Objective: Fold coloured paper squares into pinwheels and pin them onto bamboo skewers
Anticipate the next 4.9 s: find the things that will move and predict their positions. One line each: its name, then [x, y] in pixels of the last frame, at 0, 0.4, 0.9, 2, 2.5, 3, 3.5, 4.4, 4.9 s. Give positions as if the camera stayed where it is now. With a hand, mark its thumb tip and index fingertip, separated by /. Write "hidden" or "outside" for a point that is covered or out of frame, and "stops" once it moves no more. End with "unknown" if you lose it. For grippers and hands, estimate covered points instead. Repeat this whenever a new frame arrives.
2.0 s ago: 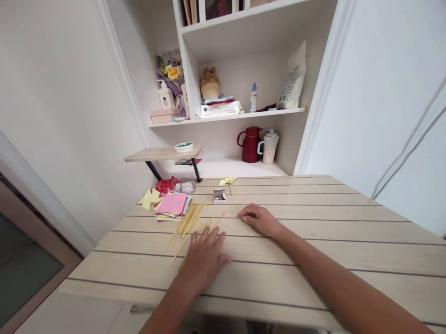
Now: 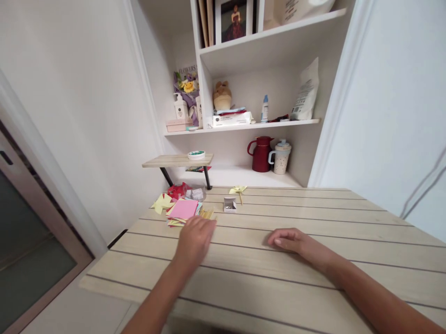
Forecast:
pink paper square: [184, 209] [184, 209] [182, 209] [237, 193] [290, 214] [280, 216] [279, 213] [279, 216] [280, 211]
left hand: [213, 229]/[221, 227] [179, 218]/[183, 207] [171, 217]/[175, 218] [225, 192]/[226, 194] [273, 226]/[281, 224] [258, 210]/[264, 211] [264, 214]/[276, 224] [268, 220]/[265, 219] [267, 218]/[267, 219]
right hand: [273, 239]/[270, 246] [269, 240]/[265, 246] [268, 240]/[266, 247] [275, 217]/[263, 226] [286, 212]/[283, 209] [285, 213]/[281, 209] [286, 211]/[282, 207] [285, 213]/[281, 208] [287, 212]/[284, 201]

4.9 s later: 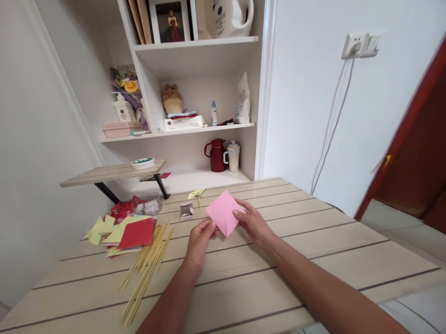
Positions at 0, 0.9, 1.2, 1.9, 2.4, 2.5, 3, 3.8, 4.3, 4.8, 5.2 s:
pink paper square: [225, 213] [227, 216] [223, 224] [215, 223] [217, 224] [217, 224] [215, 221] stops
left hand: [217, 222]/[219, 223] [211, 218]/[218, 216] [213, 220]/[218, 216] [210, 220]/[211, 218] [212, 221]/[215, 218] [212, 221]/[214, 218] [209, 219]/[213, 217] [212, 220]/[215, 217] [210, 219]/[214, 218] [207, 218]/[209, 215] [208, 219]/[212, 216]
right hand: [233, 212]/[233, 201] [233, 213]/[234, 202] [230, 219]/[230, 204] [223, 233]/[218, 226] [222, 228]/[224, 234] [224, 226]/[224, 229] [222, 235]/[220, 233] [222, 227]/[222, 231] [222, 230]/[223, 234] [224, 230]/[219, 225] [222, 232]/[218, 227]

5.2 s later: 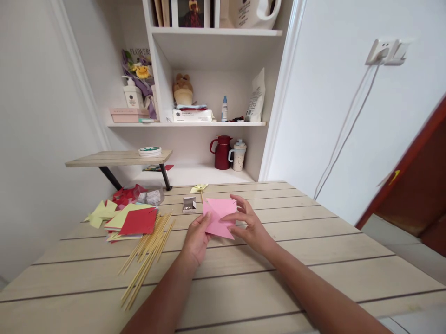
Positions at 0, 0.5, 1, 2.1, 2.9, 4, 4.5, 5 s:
pink paper square: [220, 216] [222, 216] [222, 215] [227, 221] [234, 211] [227, 219] [228, 218] [223, 219]
left hand: [213, 213]/[216, 212] [218, 215]/[221, 217] [219, 215]/[221, 215] [231, 228]/[229, 222] [226, 218]/[220, 210] [230, 222]/[227, 221] [225, 217]/[225, 213] [224, 217]/[224, 217]
right hand: [227, 228]/[222, 222] [225, 225]/[226, 230] [226, 222]/[229, 227] [227, 222]/[227, 206] [237, 205]/[236, 209] [230, 213]/[227, 216] [229, 213]/[228, 216] [226, 216]/[224, 217]

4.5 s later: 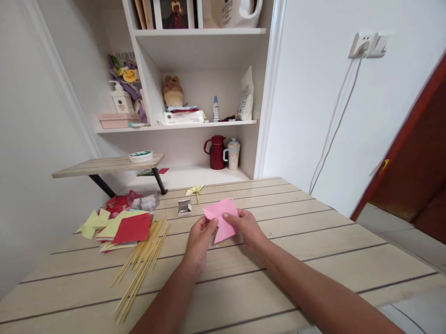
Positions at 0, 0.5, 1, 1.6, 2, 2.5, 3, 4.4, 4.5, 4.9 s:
pink paper square: [222, 219] [217, 221] [208, 220] [207, 221] [210, 224] [212, 224] [214, 219] [224, 214] [230, 208] [224, 213]
left hand: [218, 218]/[219, 215] [218, 219]/[219, 219] [206, 215]/[206, 218] [207, 216]/[207, 218] [212, 218]/[213, 218] [217, 221]/[217, 222] [218, 220]/[218, 222] [212, 214]/[206, 203] [203, 210]/[193, 199] [223, 221]/[219, 212]
right hand: [223, 215]/[223, 217] [219, 217]/[218, 219] [229, 208]/[225, 201] [222, 228]/[217, 219] [219, 234]/[218, 233] [218, 227]/[222, 231] [218, 225]/[224, 229] [224, 216]/[223, 215] [229, 209]/[228, 210] [224, 216]/[223, 215]

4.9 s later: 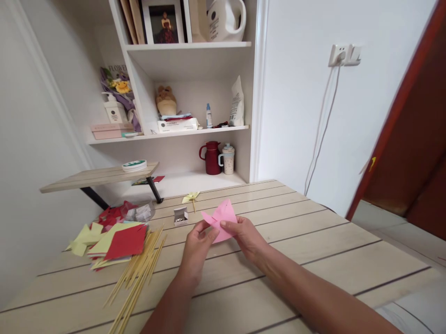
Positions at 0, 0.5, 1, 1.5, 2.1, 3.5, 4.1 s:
pink paper square: [221, 221] [217, 225] [212, 229] [206, 225] [213, 229] stops
left hand: [220, 229]/[216, 220] [217, 227]/[216, 224] [211, 226]/[210, 230] [204, 223]/[204, 223] [210, 227]/[212, 227] [211, 228]/[211, 227] [213, 229]/[215, 228]
right hand: [221, 224]/[220, 223] [218, 228]/[217, 227] [226, 215]/[220, 216] [223, 222]/[216, 218] [225, 227]/[223, 222] [223, 235]/[219, 231] [219, 234]/[221, 237]

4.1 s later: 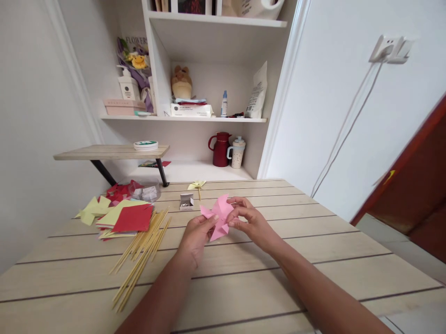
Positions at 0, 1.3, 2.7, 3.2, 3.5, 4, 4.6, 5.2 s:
pink paper square: [220, 217] [222, 217] [227, 213] [226, 214] [226, 215] [206, 209] [212, 211] [213, 207]
left hand: [222, 216]/[222, 216] [222, 218]/[221, 219] [231, 217]/[226, 209] [230, 216]/[227, 212] [228, 217]/[225, 214] [207, 206]/[204, 209] [211, 208]/[211, 209] [216, 209]/[215, 212]
right hand: [227, 222]/[228, 225] [231, 212]/[235, 192] [230, 216]/[229, 216] [228, 217]/[228, 217] [226, 218]/[226, 218] [228, 217]/[225, 205] [223, 225]/[214, 227] [222, 215]/[221, 221]

